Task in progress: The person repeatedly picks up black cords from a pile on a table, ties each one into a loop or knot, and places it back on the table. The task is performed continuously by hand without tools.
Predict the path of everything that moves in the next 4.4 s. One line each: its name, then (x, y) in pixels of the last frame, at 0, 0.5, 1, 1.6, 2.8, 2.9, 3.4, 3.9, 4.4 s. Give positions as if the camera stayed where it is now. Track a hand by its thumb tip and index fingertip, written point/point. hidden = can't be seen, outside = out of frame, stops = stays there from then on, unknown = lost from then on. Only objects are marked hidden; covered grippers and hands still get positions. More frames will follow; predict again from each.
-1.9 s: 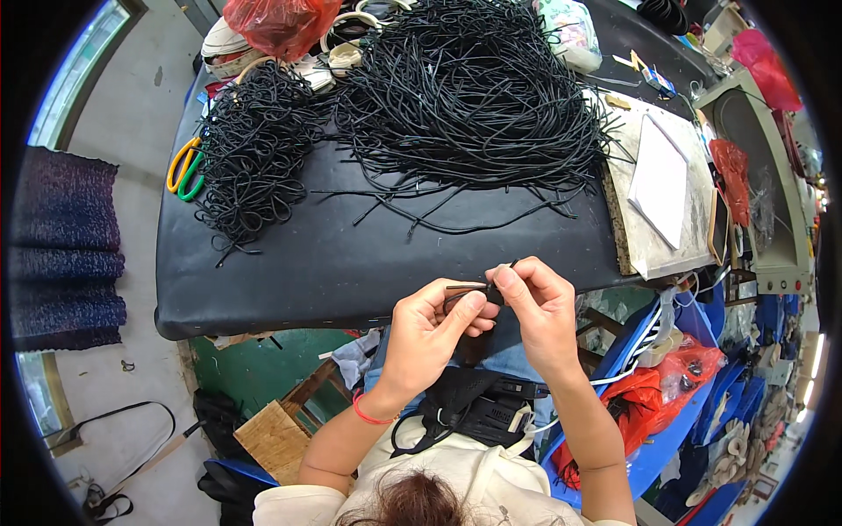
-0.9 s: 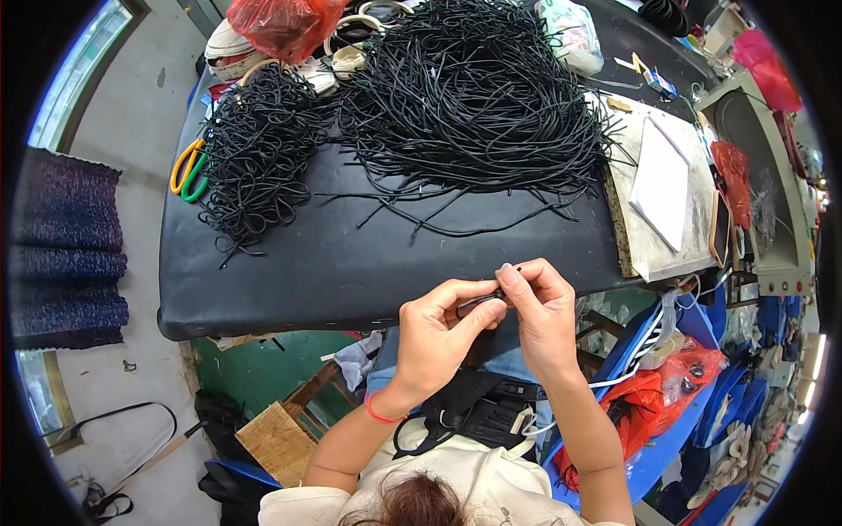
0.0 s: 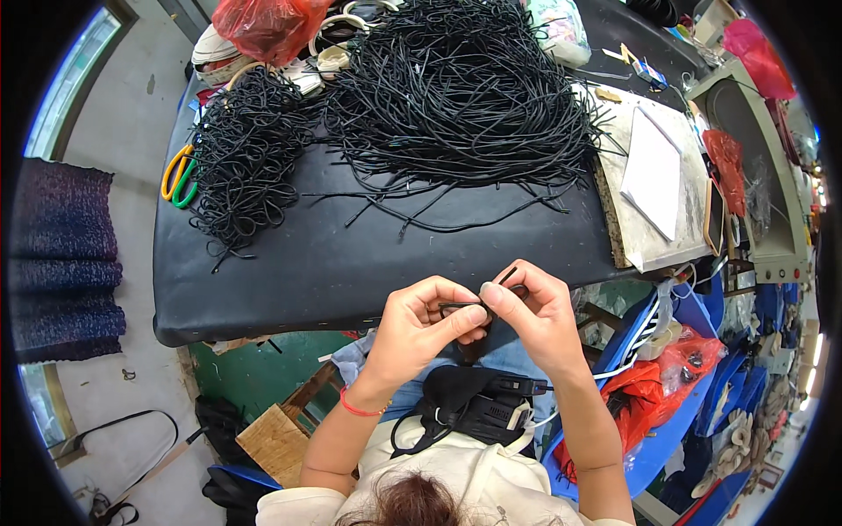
black cord: (484, 306) (496, 302) (498, 308) (480, 283) (471, 272) (493, 278) (505, 303) (505, 295) (486, 289)
left hand: (478, 311)/(478, 301) (493, 314)/(491, 299) (490, 321)/(489, 311) (472, 290)/(472, 290) (468, 281)/(478, 268) (476, 285)/(483, 270) (497, 311)/(501, 298) (496, 305)/(496, 292) (472, 290)/(478, 287)
right hand: (487, 293)/(495, 301) (499, 282)/(512, 299) (498, 273)/(504, 281) (492, 301)/(484, 289) (527, 263)/(504, 253) (518, 281)/(504, 272) (514, 283)/(516, 281) (536, 266)/(519, 285) (498, 279)/(495, 291)

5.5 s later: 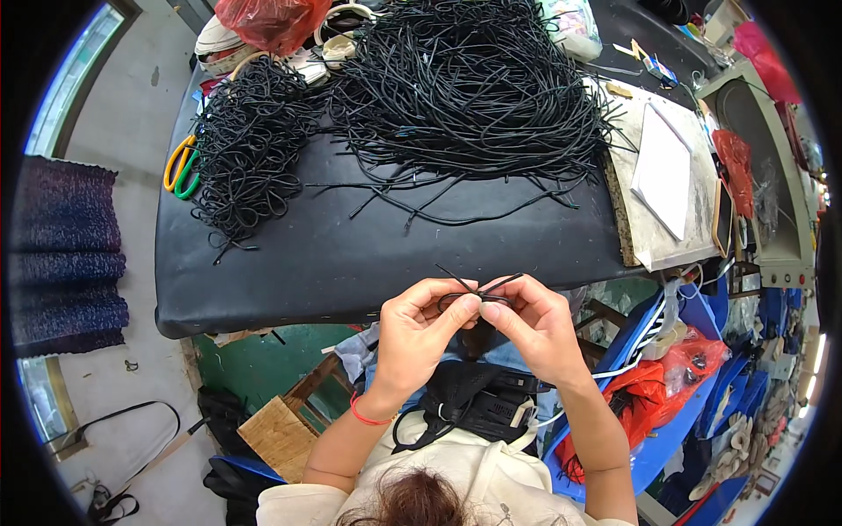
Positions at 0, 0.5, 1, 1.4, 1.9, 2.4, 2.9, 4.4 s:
black cord: (478, 293) (479, 292) (495, 304) (489, 299) (486, 294) (485, 295) (481, 283) (305, 222)
left hand: (473, 301)/(473, 285) (472, 303)/(474, 285) (488, 318)/(487, 303) (475, 310)/(481, 292) (474, 300)/(482, 283) (472, 300)/(478, 285) (451, 285)/(471, 275) (290, 234)/(281, 222)
right hand: (489, 306)/(482, 291) (492, 295)/(485, 286) (498, 277)/(504, 274) (506, 280)/(502, 278) (507, 289)/(498, 290) (500, 289)/(492, 292) (529, 243)/(486, 267) (487, 230)/(485, 214)

